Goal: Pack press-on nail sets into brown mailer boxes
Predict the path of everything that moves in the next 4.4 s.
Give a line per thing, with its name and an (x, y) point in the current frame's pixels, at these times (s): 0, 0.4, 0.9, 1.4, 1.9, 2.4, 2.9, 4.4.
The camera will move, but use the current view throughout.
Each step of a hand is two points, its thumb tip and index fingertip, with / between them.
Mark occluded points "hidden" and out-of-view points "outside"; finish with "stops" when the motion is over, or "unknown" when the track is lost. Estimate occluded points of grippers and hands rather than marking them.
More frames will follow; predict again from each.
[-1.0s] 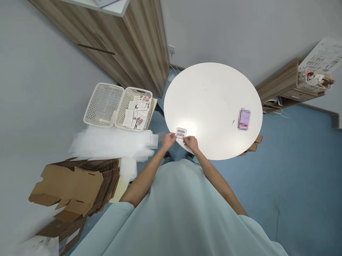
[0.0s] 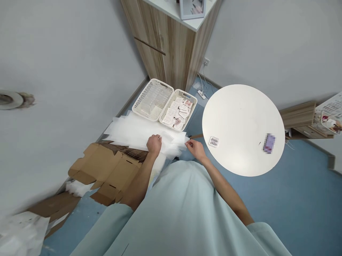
white foam wrap sheet: (150, 134) (148, 131) (206, 128) (228, 138) (229, 138) (229, 135) (229, 138) (231, 139)
left hand: (160, 138)/(162, 137) (172, 143)/(175, 140) (208, 140)/(202, 132) (234, 147)/(228, 141) (234, 145)/(233, 145) (238, 143)/(233, 144) (228, 137)/(225, 138) (213, 145)/(218, 138)
right hand: (186, 143)/(186, 146) (173, 135)/(177, 134) (222, 140)/(220, 142) (242, 150)/(240, 152) (240, 151)/(237, 151) (241, 145)/(236, 146) (245, 145)/(245, 147) (243, 146)/(246, 148)

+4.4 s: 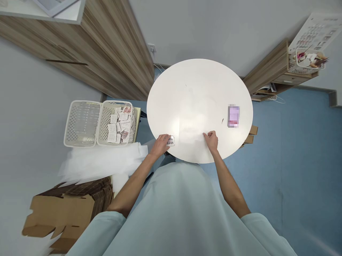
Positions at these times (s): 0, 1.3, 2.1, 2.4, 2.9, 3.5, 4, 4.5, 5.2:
clear press-on nail case: (170, 140) (182, 145) (186, 147) hidden hidden hidden hidden hidden hidden
white foam wrap sheet: (192, 129) (189, 121) (185, 121) (186, 122) (186, 127) (185, 126) (184, 121) (184, 120) (184, 129)
left hand: (169, 146)/(172, 137) (185, 144)/(184, 141) (180, 146)/(180, 148) (179, 146)/(182, 140) (183, 156)/(188, 145) (183, 153)/(186, 144) (181, 141)/(180, 137) (181, 139)/(186, 131) (183, 145)/(182, 140)
right hand: (204, 133)/(209, 135) (186, 149)/(185, 152) (190, 147)/(192, 148) (190, 147)/(192, 149) (191, 147)/(194, 148) (195, 150)/(190, 143) (190, 139)/(191, 138) (188, 141)/(186, 135) (189, 144)/(188, 140)

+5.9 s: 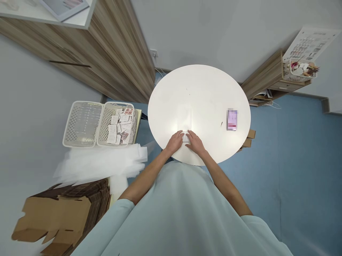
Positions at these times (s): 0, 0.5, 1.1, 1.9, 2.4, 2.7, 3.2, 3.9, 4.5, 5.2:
white foam wrap sheet: (184, 127) (184, 136) (184, 131) (184, 134) (182, 135) (177, 137) (168, 139) stops
brown cardboard mailer box: (53, 223) (53, 223) (53, 223) (53, 223) (53, 223) (53, 223) (53, 223) (53, 223) (52, 228) (9, 253)
left hand: (181, 139)/(185, 134) (183, 151)/(181, 142) (181, 137)/(181, 130) (183, 138)/(180, 140) (180, 138)/(173, 137) (173, 142)/(169, 140) (159, 151)/(156, 149) (88, 213)/(87, 207) (83, 224)/(87, 217) outside/(39, 242)
right hand: (186, 143)/(185, 135) (187, 151)/(186, 144) (187, 138)/(188, 132) (188, 139)/(188, 135) (188, 138)/(185, 133) (178, 146)/(177, 139) (171, 149)/(170, 142) (128, 183)/(133, 180) (90, 219)/(92, 219) (96, 219)/(92, 213)

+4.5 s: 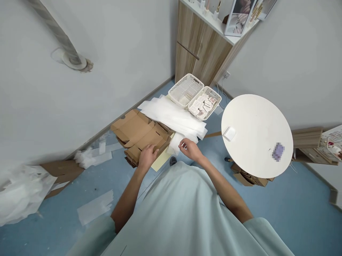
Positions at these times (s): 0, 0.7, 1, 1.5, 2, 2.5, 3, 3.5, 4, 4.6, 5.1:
brown cardboard mailer box: (139, 137) (137, 130) (173, 113) (259, 137) (267, 139) (253, 142) stops
left hand: (156, 149)/(157, 146) (147, 141)/(150, 137) (165, 134)/(175, 122) (254, 143)/(272, 143) (256, 151)/(266, 151) (237, 148)/(240, 146) (236, 144)/(237, 145) (237, 142)/(242, 135) (237, 137)/(235, 137) (239, 141)/(239, 141) (239, 141)/(240, 141)
right hand: (180, 146)/(180, 147) (167, 151)/(164, 146) (195, 127)/(190, 128) (272, 143)/(268, 139) (277, 152)/(272, 149) (264, 149)/(266, 146) (254, 145)/(257, 141) (245, 154)/(255, 145) (246, 154)/(255, 144) (248, 152)/(255, 143) (258, 154)/(257, 155)

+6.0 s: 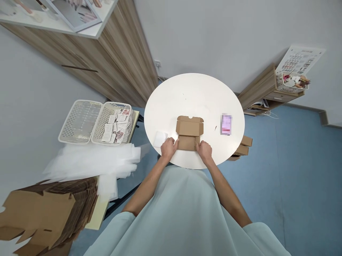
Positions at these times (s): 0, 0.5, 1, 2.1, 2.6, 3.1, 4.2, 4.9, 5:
white foam wrap sheet: (160, 139) (161, 139) (171, 136) (188, 142) (189, 141) (189, 141) (189, 141) (189, 141) hidden
left hand: (176, 140)/(174, 142) (161, 141)/(155, 140) (167, 137)/(165, 132) (182, 142)/(184, 140) (178, 142)/(178, 141) (178, 142)/(179, 142) (178, 126)/(179, 125) (180, 138)/(181, 126) (180, 143)/(182, 130)
right hand: (198, 144)/(200, 146) (203, 142)/(205, 143) (196, 139)/(197, 135) (196, 142)/(194, 141) (203, 143)/(203, 143) (201, 144)/(200, 145) (204, 129)/(205, 130) (202, 139)/(202, 132) (202, 144)/(202, 135)

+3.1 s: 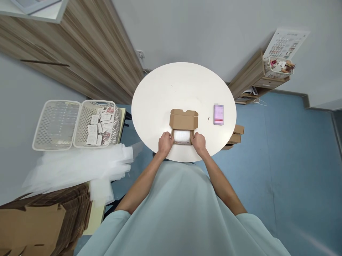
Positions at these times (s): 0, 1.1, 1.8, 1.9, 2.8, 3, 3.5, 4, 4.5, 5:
brown cardboard mailer box: (183, 129) (183, 127) (184, 132) (185, 133) (185, 137) (184, 137) (184, 133) (186, 139) stops
left hand: (171, 138)/(172, 137) (170, 120)/(171, 119) (173, 133)/(172, 121) (173, 138)/(173, 125) (174, 146)/(177, 142) (173, 145)/(174, 140) (173, 142)/(173, 136) (174, 139)/(174, 137) (176, 140)/(174, 135) (177, 140)/(174, 137)
right hand: (194, 137)/(194, 138) (197, 121)/(198, 122) (196, 132)/(195, 124) (196, 137)/(195, 128) (194, 147)/(192, 147) (195, 146)/(192, 142) (195, 142)/(194, 138) (199, 139)/(197, 138) (198, 138)/(196, 134) (196, 140)/(196, 135)

